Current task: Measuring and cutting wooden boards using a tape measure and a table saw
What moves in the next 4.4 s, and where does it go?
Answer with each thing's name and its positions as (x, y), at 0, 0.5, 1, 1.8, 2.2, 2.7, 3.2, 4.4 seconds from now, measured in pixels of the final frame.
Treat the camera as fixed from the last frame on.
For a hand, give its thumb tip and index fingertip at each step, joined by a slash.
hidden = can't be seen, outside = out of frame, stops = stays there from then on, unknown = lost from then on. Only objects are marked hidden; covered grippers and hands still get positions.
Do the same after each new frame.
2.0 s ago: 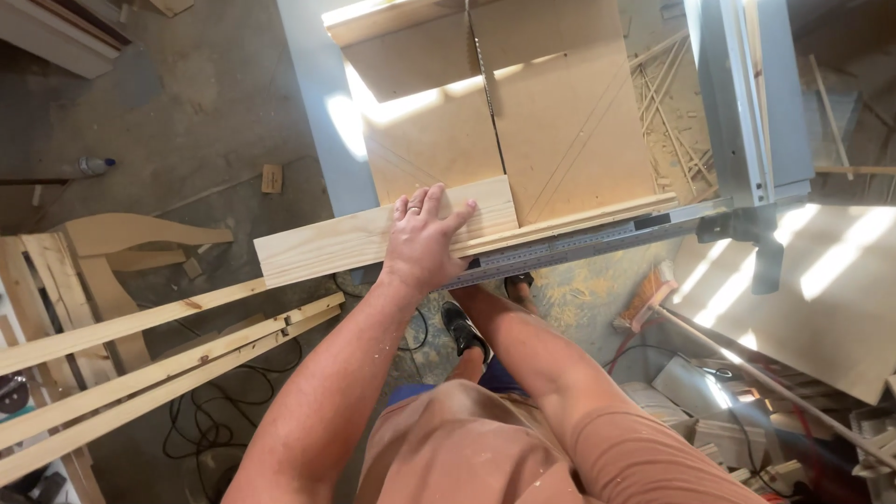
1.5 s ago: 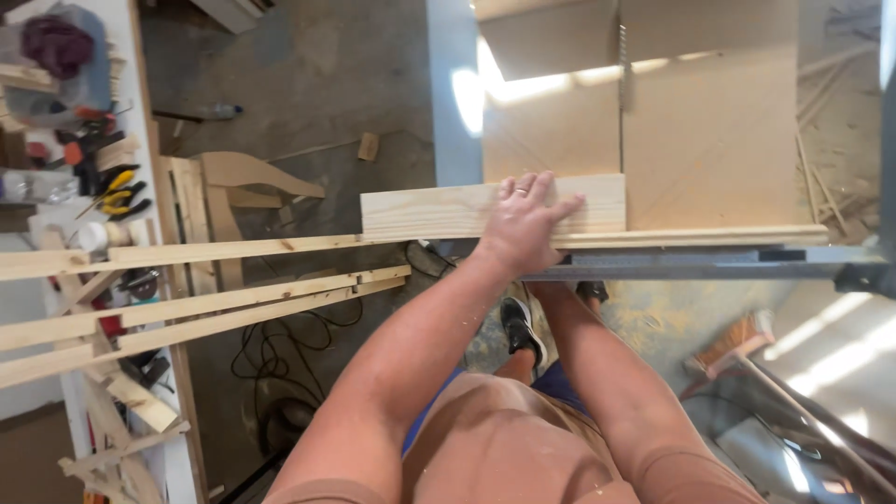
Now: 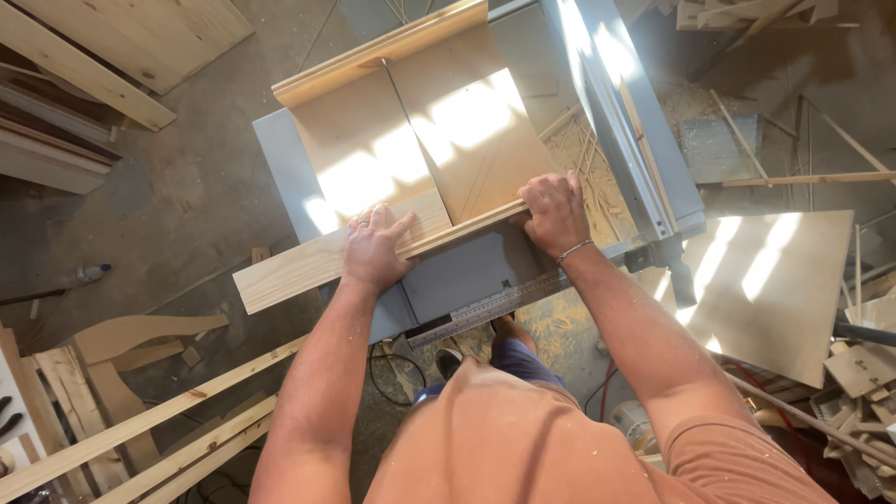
wooden crosscut sled: (413, 133) (404, 117) (396, 99) (396, 95) (420, 159) (439, 186) stops
short pine board with a dark knot: (336, 244) (330, 230) (317, 208) (314, 208) (340, 275) (349, 298) stops
short pine board: (340, 263) (333, 250) (323, 226) (320, 226) (345, 296) (356, 320) stops
left hand: (415, 260)/(413, 218) (410, 246)/(410, 204) (401, 221)/(399, 180) (398, 219)/(395, 185) (424, 293)/(422, 252) (431, 321)/(427, 277) (431, 323)/(426, 278) (360, 334)/(325, 286)
right hand: (520, 210)/(524, 196) (524, 198)/(516, 181) (518, 176)/(506, 157) (506, 174)/(507, 158) (524, 250)/(534, 227) (441, 391)/(433, 374) (377, 376)/(376, 360) (462, 288)/(444, 251)

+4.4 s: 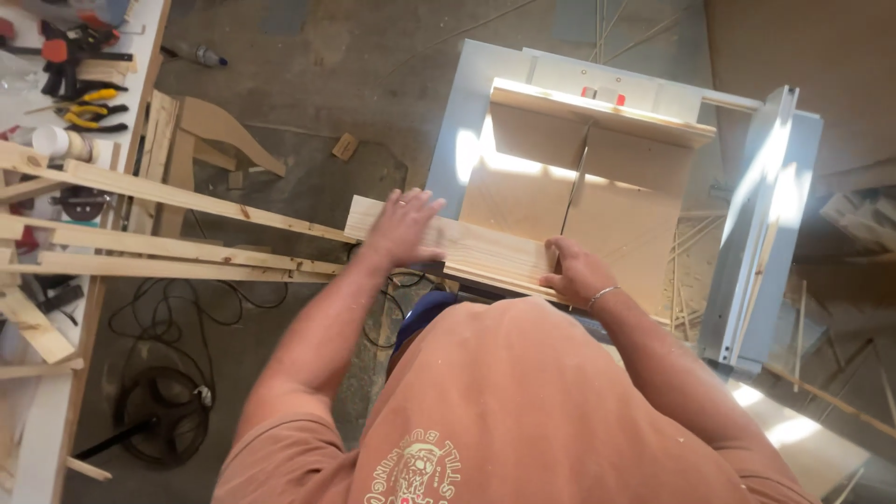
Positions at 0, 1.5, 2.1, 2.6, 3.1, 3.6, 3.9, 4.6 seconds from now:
short pine board with a dark knot: (452, 230) (564, 231) (568, 222) (568, 227) (570, 230) (575, 242) (573, 240) (569, 253)
short pine board: (448, 253) (609, 243) (636, 227) (629, 230) (641, 240) (655, 250) (651, 241) (658, 236)
left hand: (442, 260)/(444, 204) (504, 234)/(529, 204) (520, 221)/(539, 206) (499, 222)/(502, 213) (504, 224)/(503, 214) (502, 230)/(503, 234) (498, 229)/(500, 226) (466, 237)/(461, 230)
right hand: (543, 284)/(549, 246) (654, 290)/(670, 278) (651, 258)/(666, 250) (646, 258)/(661, 243) (646, 257)/(658, 243) (656, 272)/(653, 263) (656, 266)/(660, 259) (679, 279)/(682, 272)

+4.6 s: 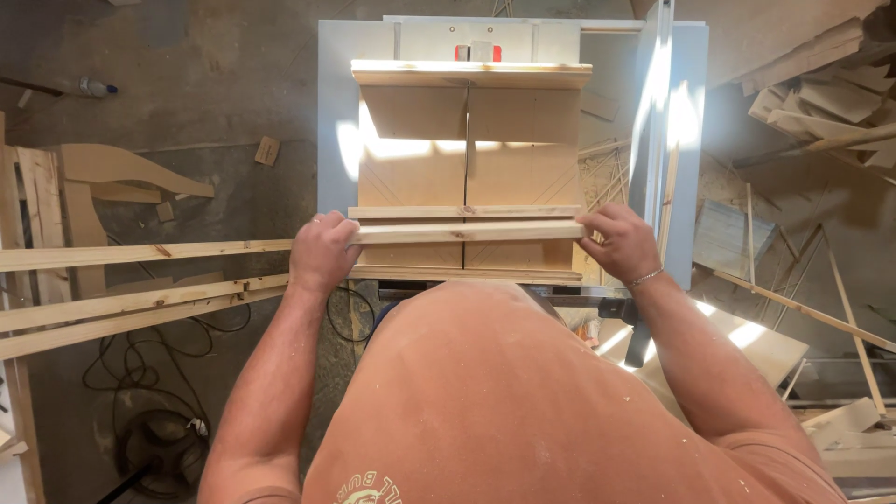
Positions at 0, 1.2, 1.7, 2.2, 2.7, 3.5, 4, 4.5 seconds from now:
short pine board with a dark knot: (465, 232) (461, 207) (463, 206) (465, 209) (464, 212) (462, 212) (449, 217) (426, 224)
left hand: (360, 240)/(351, 234) (351, 217)/(340, 202) (344, 225)/(329, 203) (346, 229)/(333, 206) (342, 229)/(333, 208) (350, 232)/(328, 204) (328, 217)/(312, 193) (296, 196)/(302, 201)
right hand: (578, 234)/(580, 227) (576, 207)/(585, 192) (583, 206)/(598, 185) (584, 208)/(597, 188) (587, 209)/(596, 189) (584, 211)/(592, 191) (557, 230)/(567, 208) (535, 219)/(536, 221)

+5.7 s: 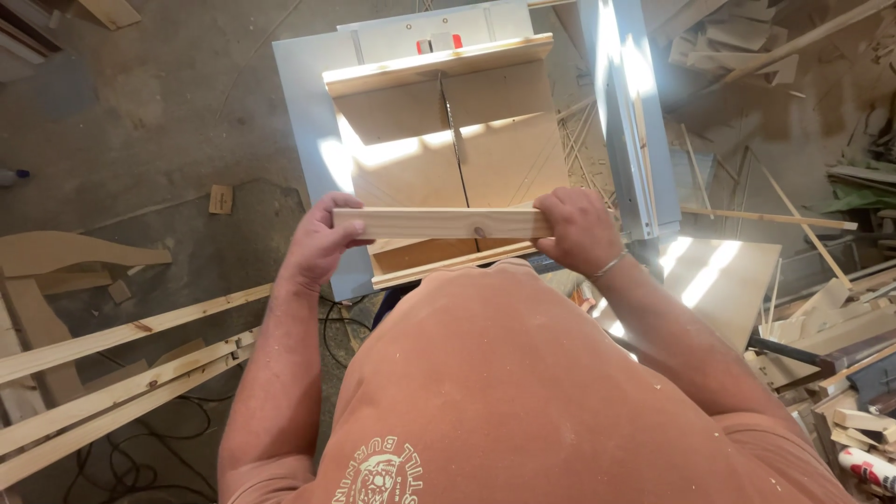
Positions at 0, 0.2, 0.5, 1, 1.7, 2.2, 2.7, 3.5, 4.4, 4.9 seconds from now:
short pine board with a dark knot: (455, 224) (479, 219) (474, 218) (481, 211) (462, 187) (449, 187) stops
short pine board: (409, 242) (409, 242) (409, 242) (409, 242) (409, 242) (477, 212) (455, 203) (460, 217) (453, 205) (451, 206)
left hand: (363, 226)/(356, 202) (389, 227)/(375, 214) (417, 249)/(396, 219) (435, 244)/(399, 227) (408, 205)/(392, 195) (383, 257)/(372, 243) (342, 221)/(335, 221) (368, 262)/(354, 240) (350, 234)/(343, 229) (349, 234)/(339, 223)
right hand: (537, 238)/(540, 210) (511, 227)/(523, 204) (489, 235)/(515, 203) (484, 230)/(527, 197) (538, 183)/(542, 156) (555, 200)/(564, 176) (554, 186)/(558, 174) (557, 205)/(564, 197) (560, 193)/(556, 179) (557, 191)/(557, 171)

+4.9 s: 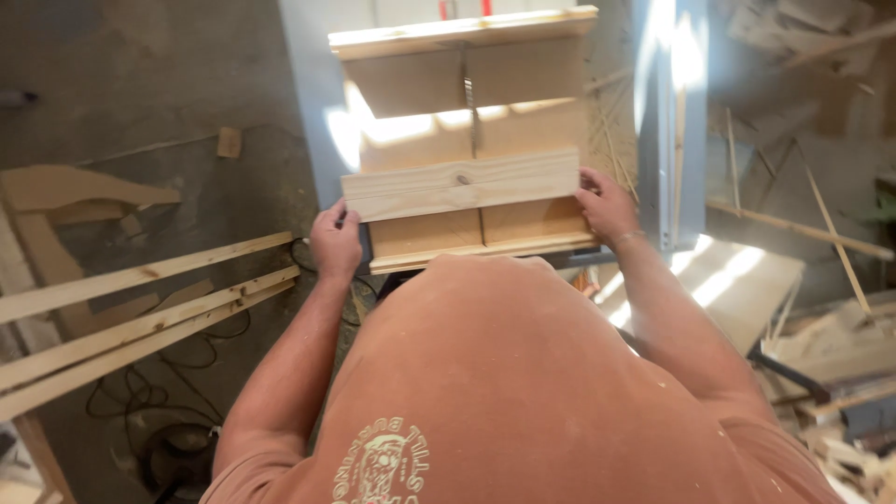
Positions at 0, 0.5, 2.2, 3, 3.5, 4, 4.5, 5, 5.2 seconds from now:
yellow and black tape measure: hidden hidden outside outside outside outside outside (205, 397) (308, 383)
pencil: hidden hidden hidden hidden hidden hidden outside (204, 374) (297, 372)
left hand: (354, 214)/(345, 200) (356, 221)/(346, 201) outside outside outside outside outside (195, 388)/(195, 367) (308, 373)/(317, 349)
right hand: (579, 192)/(583, 170) (574, 186)/(582, 169) (498, 286)/(516, 278) (451, 287)/(473, 294) (449, 301)/(462, 299) (443, 345)/(459, 341) (427, 318)/(442, 315) (297, 390)/(276, 375) (310, 383)/(265, 372)

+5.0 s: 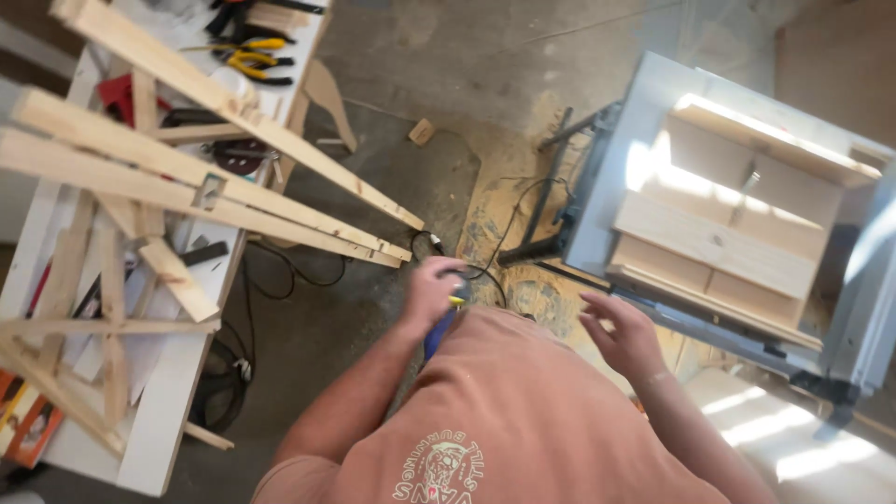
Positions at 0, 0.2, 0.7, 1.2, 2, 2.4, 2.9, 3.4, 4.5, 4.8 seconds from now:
yellow and black tape measure: (456, 291) (573, 320) (777, 353) (766, 301) (765, 252) (762, 246) (754, 243) (741, 255) (622, 199) (639, 198)
pencil: (469, 272) (593, 302) (782, 345) (802, 321) (790, 257) (787, 251) (795, 243) (757, 254) (824, 273) (833, 274)
left hand: (455, 279)/(464, 262) (584, 311)/(598, 296) (787, 355)/(800, 332) (769, 321)/(775, 290) (789, 254)/(776, 238) (774, 258)/(772, 233) (756, 257)/(757, 236) (767, 262)/(767, 246) (648, 197)/(634, 205) (649, 201)/(635, 208)
right hand: (581, 317)/(579, 295) (613, 314)/(604, 282) (784, 339)/(776, 340) (784, 300)/(771, 298) (770, 247)/(757, 254) (782, 241)/(764, 241) (775, 245)/(786, 256) (741, 262)/(748, 269) (805, 275)/(801, 284) (826, 269)/(821, 281)

